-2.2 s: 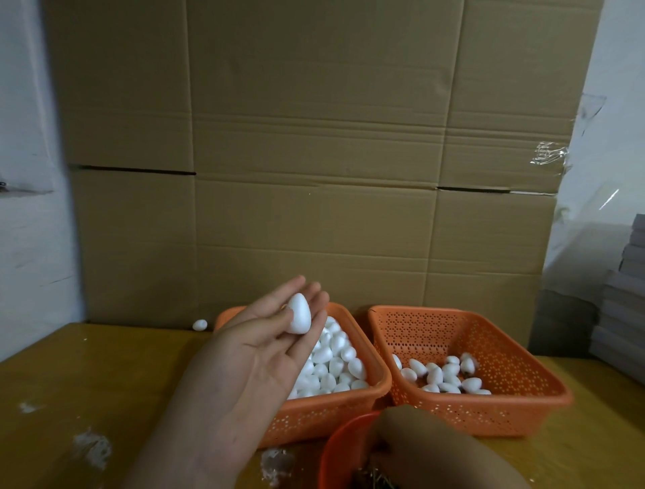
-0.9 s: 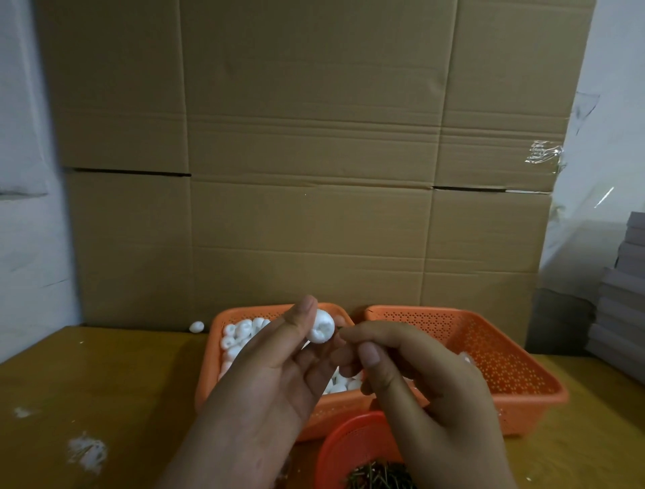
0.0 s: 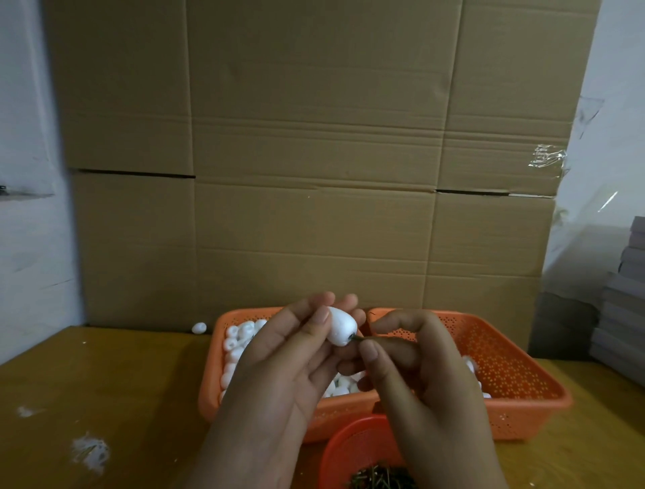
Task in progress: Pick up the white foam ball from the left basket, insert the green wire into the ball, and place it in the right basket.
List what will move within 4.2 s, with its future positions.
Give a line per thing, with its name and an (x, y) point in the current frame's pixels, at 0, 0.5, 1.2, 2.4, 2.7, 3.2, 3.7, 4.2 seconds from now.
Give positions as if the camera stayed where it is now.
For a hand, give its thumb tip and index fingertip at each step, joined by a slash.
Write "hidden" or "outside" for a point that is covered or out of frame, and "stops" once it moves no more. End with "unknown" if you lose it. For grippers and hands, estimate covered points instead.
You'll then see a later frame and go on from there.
white foam ball: (341, 327) (342, 323) (350, 320) (358, 329) (369, 337) (380, 331) (383, 329) (404, 322)
short green wire: (358, 339) (361, 338) hidden hidden hidden hidden hidden (393, 342)
left hand: (327, 318)/(344, 300) (362, 312)/(348, 294) (358, 320)/(362, 295) (369, 348)/(383, 308) (387, 360)/(375, 307) (374, 353)/(389, 367) (372, 349)/(387, 381) (375, 353)/(378, 333)
right hand: (354, 340)/(369, 333) (364, 350)/(350, 355) (365, 349)/(349, 360) (380, 333)/(362, 313) (373, 338)/(355, 343) (388, 333)/(367, 332) (391, 332)/(372, 326) (413, 323)/(394, 326)

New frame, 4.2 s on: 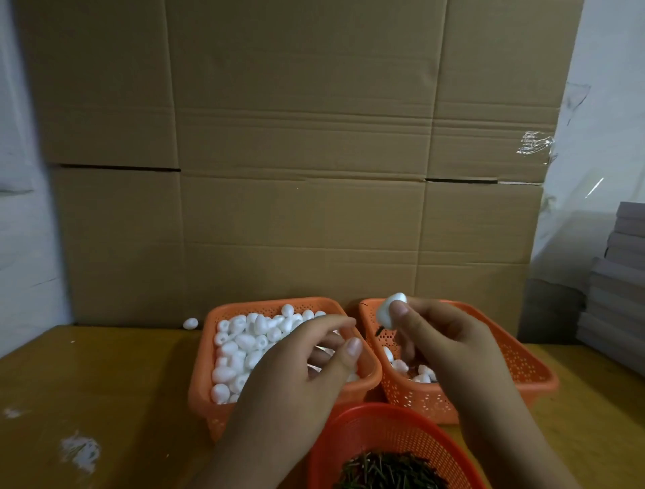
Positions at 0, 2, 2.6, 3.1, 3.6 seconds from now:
white foam ball: hidden hidden hidden (295, 320) (342, 311)

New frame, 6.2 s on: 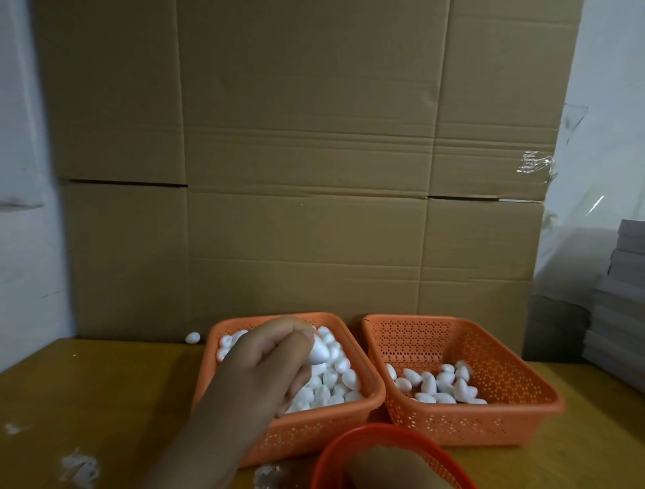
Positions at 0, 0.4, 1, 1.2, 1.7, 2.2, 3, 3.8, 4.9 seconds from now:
white foam ball: hidden hidden hidden (308, 326) (320, 331) (331, 335) (337, 342) (335, 336) (338, 342)

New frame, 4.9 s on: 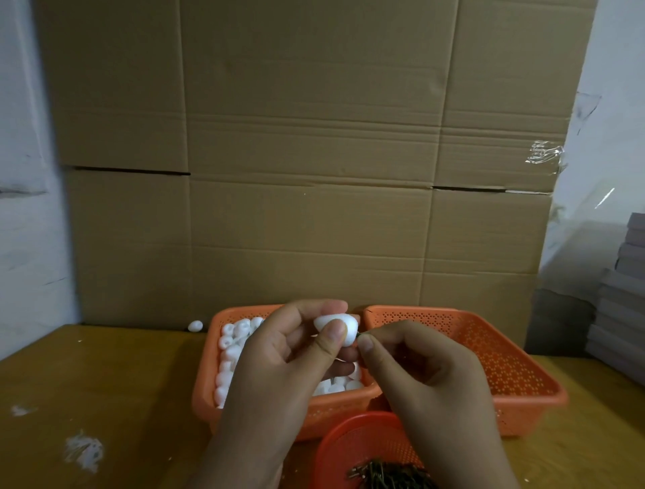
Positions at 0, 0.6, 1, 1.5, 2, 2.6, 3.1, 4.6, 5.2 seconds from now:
white foam ball: (339, 329) (347, 326) (374, 320) (376, 324) (374, 322) (370, 326) (371, 324) hidden hidden
short green wire: (360, 334) (363, 341) (365, 346) hidden hidden hidden hidden hidden hidden
left hand: (347, 330)/(353, 307) (359, 323)/(372, 298) (356, 340)/(376, 333) (375, 352)/(385, 367) (375, 351)/(392, 361) (375, 350)/(380, 369) (372, 351)/(383, 369) unknown
right hand: (352, 346)/(351, 361) (333, 351)/(325, 325) (377, 334)/(364, 314) (365, 335)/(353, 320) (378, 330)/(356, 316) (373, 339)/(353, 322) (379, 333)/(358, 312) unknown

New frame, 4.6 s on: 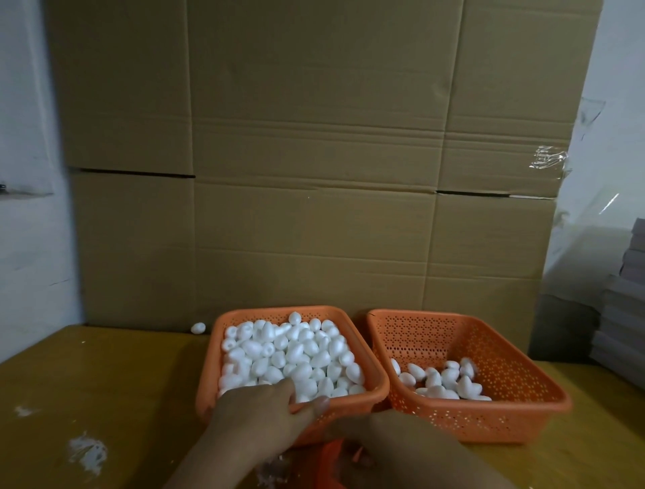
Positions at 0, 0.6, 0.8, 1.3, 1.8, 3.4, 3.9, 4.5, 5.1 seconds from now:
white foam ball: hidden hidden (289, 335) (343, 320) (338, 323) (415, 315) (371, 332) (356, 325) (354, 333)

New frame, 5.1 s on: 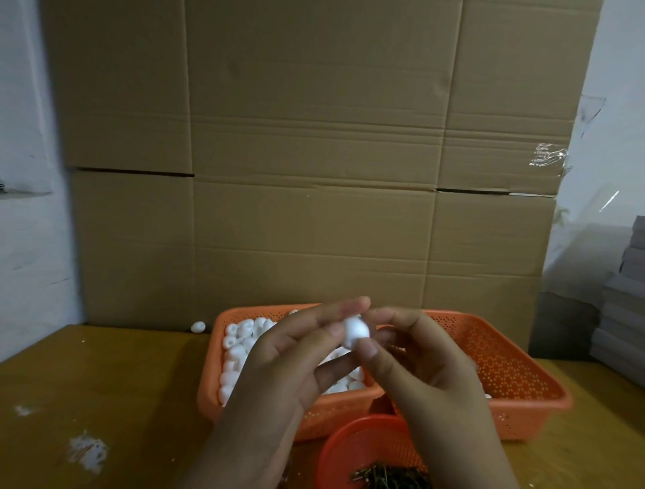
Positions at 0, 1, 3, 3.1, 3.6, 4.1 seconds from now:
white foam ball: (354, 332) (322, 321) hidden hidden hidden hidden
left hand: (341, 330)/(371, 305) (349, 339)/(353, 282) unknown
right hand: (355, 353)/(356, 324) (364, 342)/(357, 331) unknown

